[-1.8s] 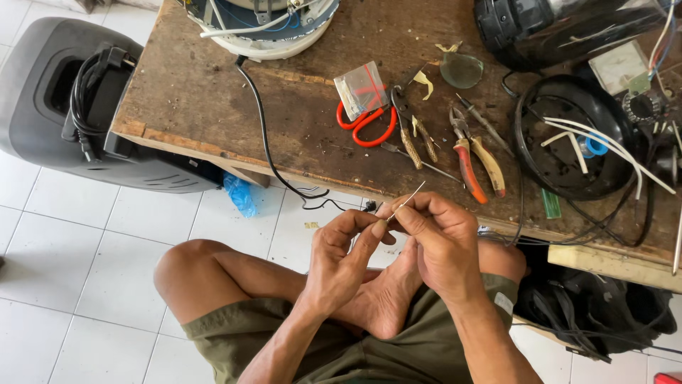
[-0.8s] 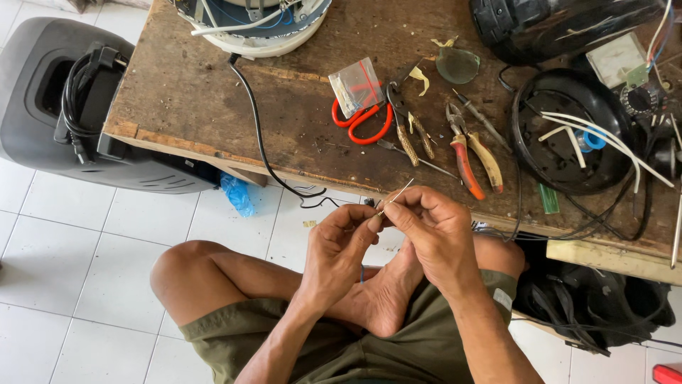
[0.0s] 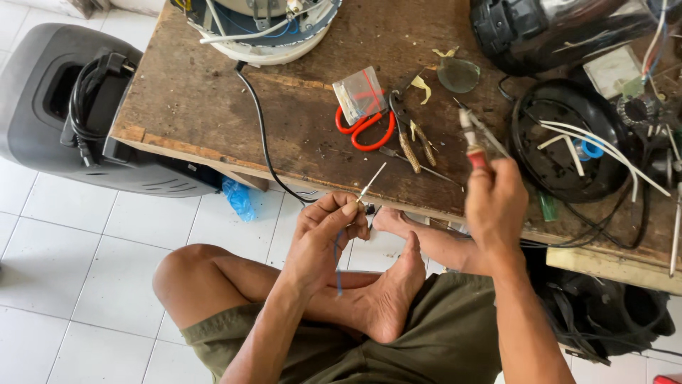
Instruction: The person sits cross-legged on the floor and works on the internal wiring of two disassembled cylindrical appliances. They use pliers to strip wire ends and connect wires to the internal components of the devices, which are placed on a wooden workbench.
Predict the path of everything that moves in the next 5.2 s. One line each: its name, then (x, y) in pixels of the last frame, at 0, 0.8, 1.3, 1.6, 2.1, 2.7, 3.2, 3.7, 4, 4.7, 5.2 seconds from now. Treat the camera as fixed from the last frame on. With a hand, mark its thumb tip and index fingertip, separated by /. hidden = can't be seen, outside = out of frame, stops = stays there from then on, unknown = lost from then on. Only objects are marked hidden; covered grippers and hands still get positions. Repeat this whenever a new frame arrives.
short blue wire with metal fuse lead: (360, 198) (380, 204) (385, 197) (387, 193) (386, 189) (382, 192) (383, 181) (375, 162) (371, 164) (371, 183) (370, 166)
pliers with orange and yellow handles: (475, 153) (409, 236) (405, 236) (404, 235) (401, 236) (390, 237) (397, 225) (393, 207) (389, 208) (392, 223) (410, 207)
left hand: (353, 206)/(360, 210) (371, 210)/(371, 217) (361, 206)/(373, 202) (363, 203)/(374, 196) (362, 200)/(374, 195) (364, 204)/(368, 205) (371, 200)/(363, 162) (427, 235)/(378, 201) (420, 233)/(378, 201) (361, 193)/(365, 184) (355, 183)/(364, 180)
right hand: (475, 169)/(480, 168) (392, 252)/(393, 241) (388, 253)/(387, 226) (384, 252)/(386, 235) (375, 262)/(404, 223) (363, 249)/(370, 245) (375, 234)/(375, 230) (378, 215)/(380, 219) (375, 214)/(375, 221) (373, 241)/(386, 228) (399, 227)/(408, 192)

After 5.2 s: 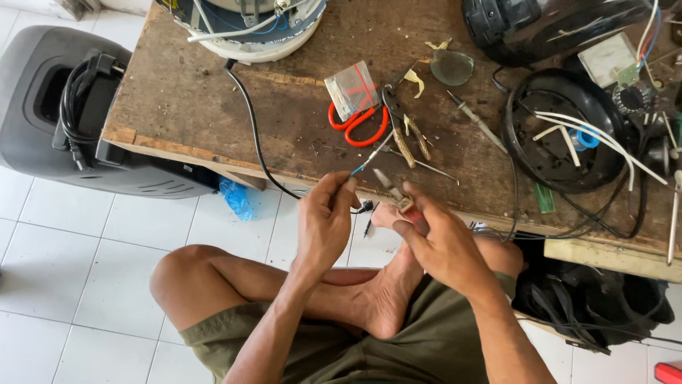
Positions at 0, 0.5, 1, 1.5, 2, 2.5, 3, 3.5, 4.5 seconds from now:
short blue wire with metal fuse lead: (364, 164) (367, 182) (380, 215) (383, 222) (379, 224) (381, 219) (367, 243) (363, 268) (356, 214)
pliers with orange and yellow handles: (405, 205) (459, 155) (466, 165) stops
left hand: (350, 182)/(359, 179) (348, 197)/(356, 188) (370, 223)/(376, 221) (374, 232)/(378, 237) (369, 235)/(371, 241) (369, 237)/(374, 229) (356, 257)/(359, 260) (350, 284)/(355, 285) (353, 226)/(354, 232)
right hand: (395, 224)/(404, 189) (443, 160)/(483, 137) (394, 203)/(385, 200) (396, 212)/(389, 217) (391, 215)/(385, 223) (390, 211)/(384, 217) (369, 242)/(373, 252) (360, 273)/(363, 282) (570, 158)/(571, 149)

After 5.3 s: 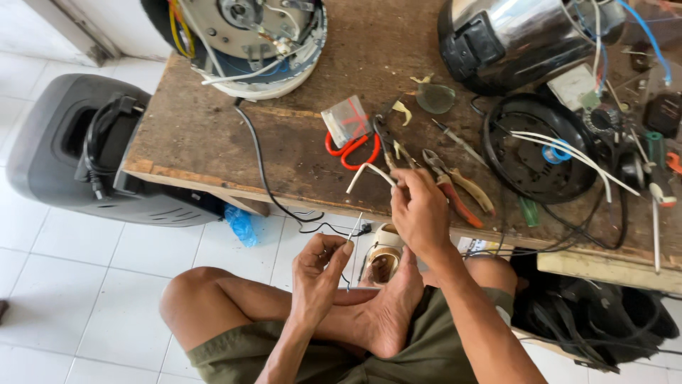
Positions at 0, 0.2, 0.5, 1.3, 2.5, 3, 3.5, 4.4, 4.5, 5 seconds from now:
short blue wire with metal fuse lead: (351, 237) (338, 241) (356, 250) (361, 251) (381, 242) (388, 239) (387, 241) (367, 256) (369, 256) (364, 248)
left hand: (348, 245)/(346, 253) (336, 248)/(334, 256) (357, 257)/(354, 260) (355, 262)/(351, 257) unknown
right hand: (400, 186)/(393, 171) (367, 211)/(361, 205) (358, 246)/(355, 246) (372, 242)/(368, 247) (388, 232)/(387, 240) (392, 233)/(390, 237) (390, 236)/(389, 240) (372, 247)/(372, 255) (372, 247)/(375, 255) (369, 241)/(370, 245)

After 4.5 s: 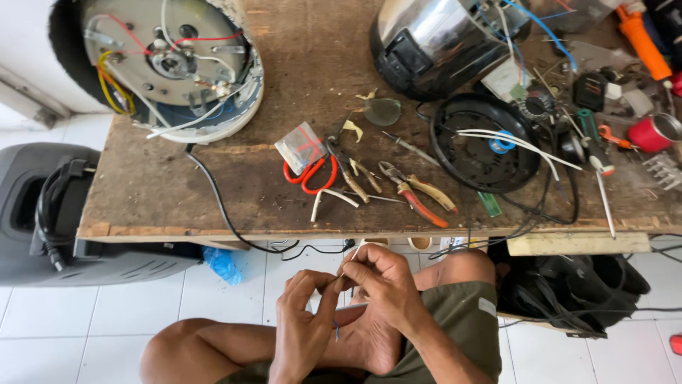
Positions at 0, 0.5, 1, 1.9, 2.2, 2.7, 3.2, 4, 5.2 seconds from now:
short blue wire with metal fuse lead: (342, 274) (336, 268) (340, 271) (297, 247) (302, 247) (300, 248) (306, 251) (312, 261) (322, 265)
short bent white insulating sleeve: (322, 191) (322, 191) (322, 191) (333, 200) (357, 198) (366, 202) (358, 207) (346, 229) (348, 251)
left hand: (338, 283)/(337, 291) (335, 277)/(335, 284) (333, 276)/(333, 285) (298, 260)/(302, 260) (300, 261)/(305, 260) (295, 258)/(303, 258) (301, 259)/(307, 261) (304, 265)/(308, 266) (317, 272)/(320, 272)
right hand: (344, 265)/(348, 272) (340, 259)/(342, 263) (353, 239)/(351, 241) (339, 198)/(336, 194) (356, 201)/(347, 196) (365, 206)/(360, 197) (359, 208)/(355, 202) (345, 227)/(339, 223) (348, 250)/(344, 248)

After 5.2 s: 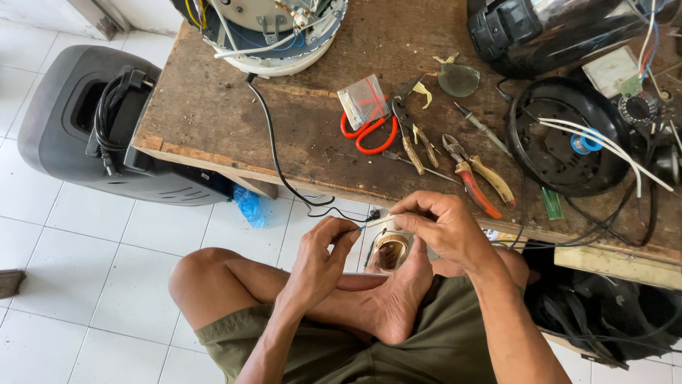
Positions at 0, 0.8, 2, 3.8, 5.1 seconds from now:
short blue wire with metal fuse lead: (362, 225) (365, 233) (351, 224) (397, 298) (565, 203)
short bent white insulating sleeve: (388, 219) (392, 229) (464, 180) (498, 143) (498, 143)
stainless steel cylindrical cooker: (559, 28) (559, 28) (559, 28) (559, 28) outside
right hand: (394, 216)/(389, 213) (390, 234)/(385, 229) (462, 178)/(454, 165) (409, 288)/(405, 289) (560, 204)/(561, 189)

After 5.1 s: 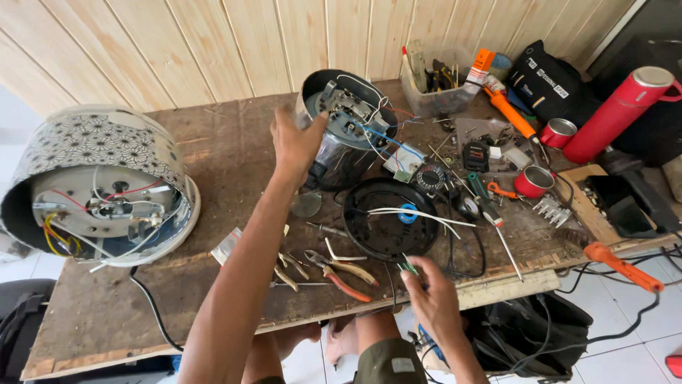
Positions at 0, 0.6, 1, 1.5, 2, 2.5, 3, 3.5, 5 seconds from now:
short blue wire with metal fuse lead: (411, 269) (413, 257) (426, 256) (375, 269) (382, 242) (378, 279) (378, 311) (371, 307) (392, 317)
stainless steel cylindrical cooker: (343, 128) (320, 137) (311, 142) (283, 158) (277, 170) (305, 178) (328, 190) (301, 178) (318, 189)
left hand: (325, 116)/(290, 109) (270, 158)/(279, 152) (267, 177)/(260, 159) (252, 211)/(236, 196) (261, 239)/(233, 224) (287, 245)/(254, 232) (284, 258)/(283, 243) (283, 251)/(280, 239) (259, 252)/(263, 238)
right hand: (405, 273)/(407, 258) (402, 262)/(409, 250) (414, 262)/(424, 239) (359, 273)/(376, 262) (376, 251)/(378, 243) (368, 241)/(366, 230) (363, 279)/(359, 272) (358, 279)/(352, 271) (377, 281)/(373, 275)

